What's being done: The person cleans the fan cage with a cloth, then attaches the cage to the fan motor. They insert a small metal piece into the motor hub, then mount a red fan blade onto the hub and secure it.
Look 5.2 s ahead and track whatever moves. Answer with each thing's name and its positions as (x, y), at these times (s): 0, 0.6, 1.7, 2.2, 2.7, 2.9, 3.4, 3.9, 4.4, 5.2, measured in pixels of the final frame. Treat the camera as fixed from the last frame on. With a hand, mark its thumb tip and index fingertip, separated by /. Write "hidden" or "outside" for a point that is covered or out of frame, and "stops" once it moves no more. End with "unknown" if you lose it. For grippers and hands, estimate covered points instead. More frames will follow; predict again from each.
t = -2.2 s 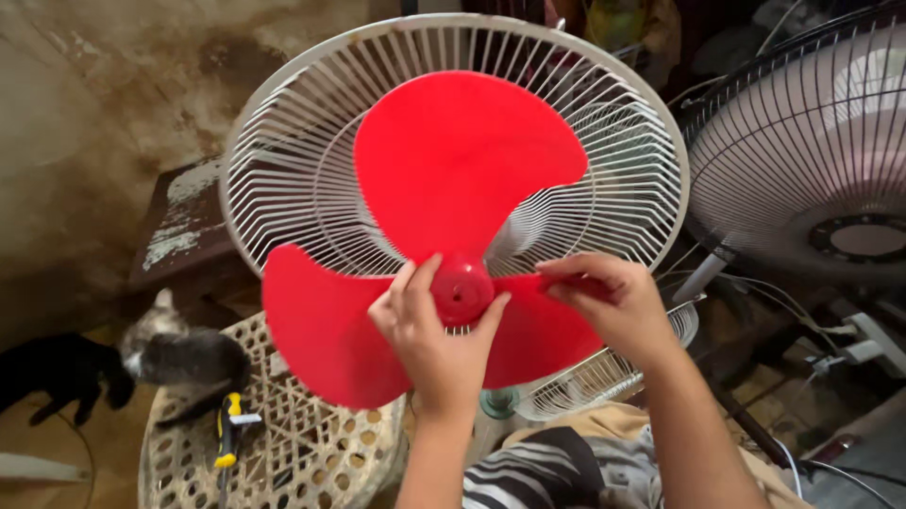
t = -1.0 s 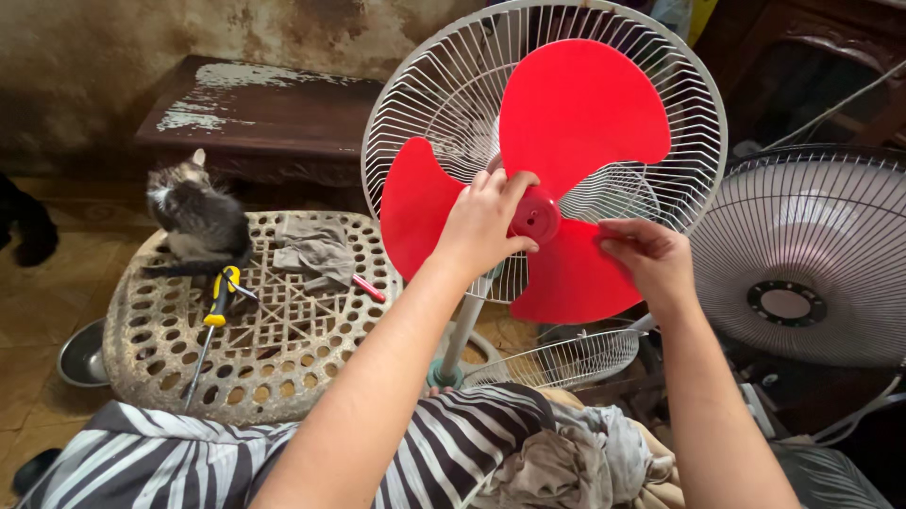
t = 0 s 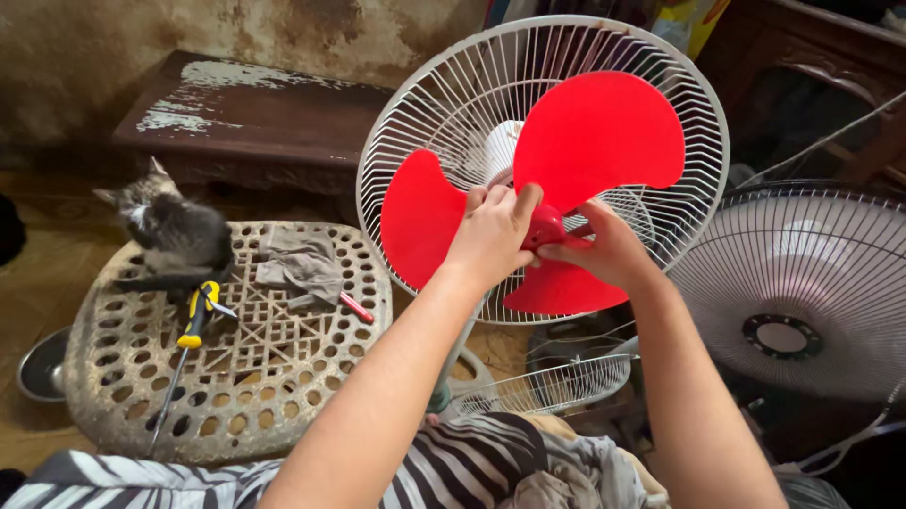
red three-bladed fan blade: (542, 229) (542, 222) (528, 228) (527, 233) (529, 239) (533, 238) (528, 244) (531, 258) (545, 255) (546, 252)
white stand fan with wire cage: (538, 177) (538, 177) (538, 181) (536, 188) (544, 193) (546, 192) (548, 194) (549, 202) stops
left hand: (533, 263)/(533, 199) (525, 245)/(517, 164) (532, 261)/(530, 199) (525, 259)/(523, 201) (528, 263)/(519, 202) (536, 258)/(501, 194) (509, 254)/(483, 184) (462, 98)/(451, 105) (457, 107)/(454, 107) (462, 123)/(459, 127)
right hand: (544, 254)/(556, 209) (543, 252)/(553, 204) (647, 142)/(660, 125) (656, 134)/(661, 134) (650, 141)/(656, 139) (646, 126)/(692, 100) (538, 269)/(556, 237) (537, 275)/(580, 236) (512, 270)/(563, 226) (515, 262)/(574, 233)

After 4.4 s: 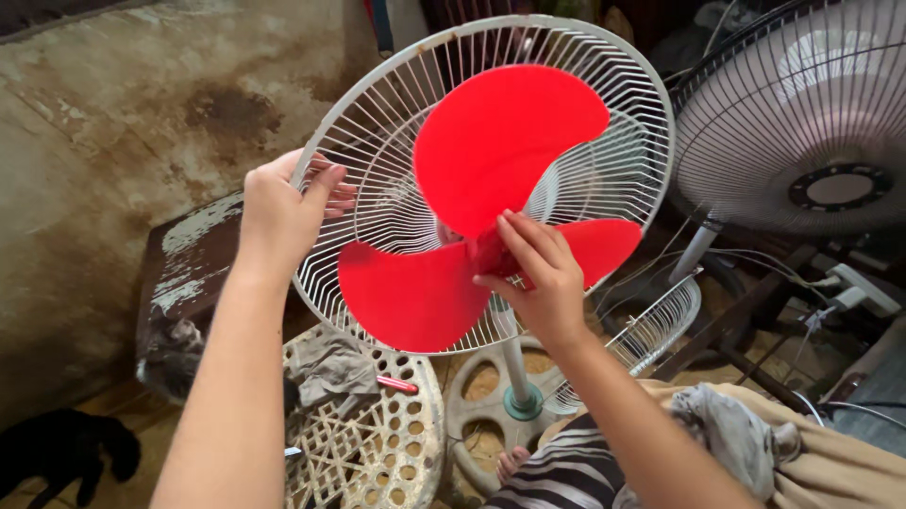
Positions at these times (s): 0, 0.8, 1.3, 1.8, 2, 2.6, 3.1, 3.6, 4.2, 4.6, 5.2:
red three-bladed fan blade: (498, 250) (503, 243) (518, 233) (510, 234) (514, 235) (510, 236) (514, 235) (498, 235) (509, 228) (524, 215) (512, 207)
white stand fan with wire cage: (478, 195) (470, 200) (477, 195) (475, 196) (476, 197) (473, 199) (473, 203) (453, 219) (445, 215) (454, 209) (449, 206)
left hand: (341, 168)/(340, 168) (351, 182)/(352, 185) (362, 181)/(356, 191) (359, 186)/(357, 189) (357, 190)/(358, 190) (358, 170)/(355, 186) (312, 156)/(371, 178) (381, 161)/(384, 155) (382, 169)/(385, 178) (379, 170)/(388, 189) (374, 174)/(385, 195)
right hand: (480, 278)/(497, 217) (481, 267)/(516, 212) (492, 248)/(543, 214) (497, 259)/(529, 212) (496, 250)/(528, 213) (496, 266)/(532, 212) (509, 250)/(551, 196) (455, 252)/(542, 186) (466, 239)/(536, 192) (504, 207)/(538, 179) (499, 200)/(528, 172)

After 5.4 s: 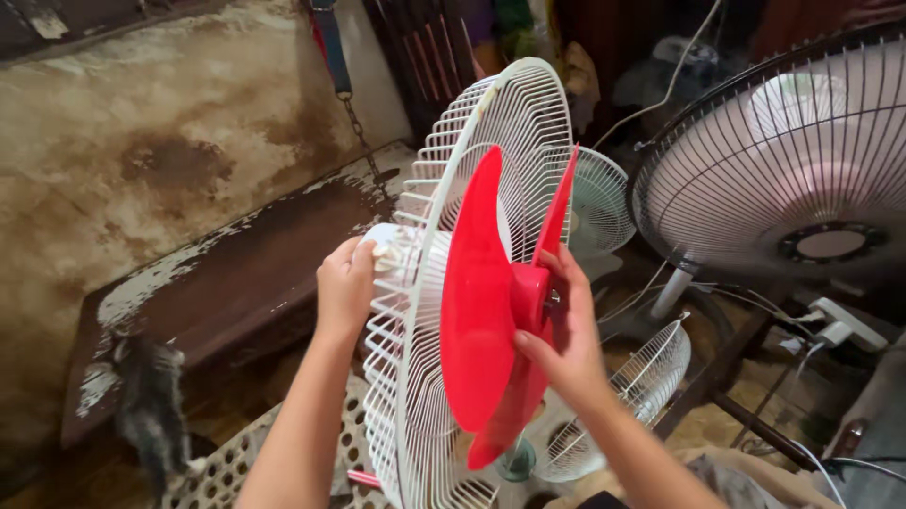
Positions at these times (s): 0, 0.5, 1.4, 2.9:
red three-bladed fan blade: (527, 297) (513, 292) (509, 291) (516, 306)
white stand fan with wire cage: (459, 277) (442, 282) (441, 277) (484, 288)
left hand: (365, 246)/(372, 247) (362, 246)/(377, 255) (369, 236)/(373, 246) (373, 319)/(400, 272)
right hand: (512, 334)/(553, 250) (514, 333)/(525, 255) (505, 335)/(527, 259) (502, 344)/(530, 277)

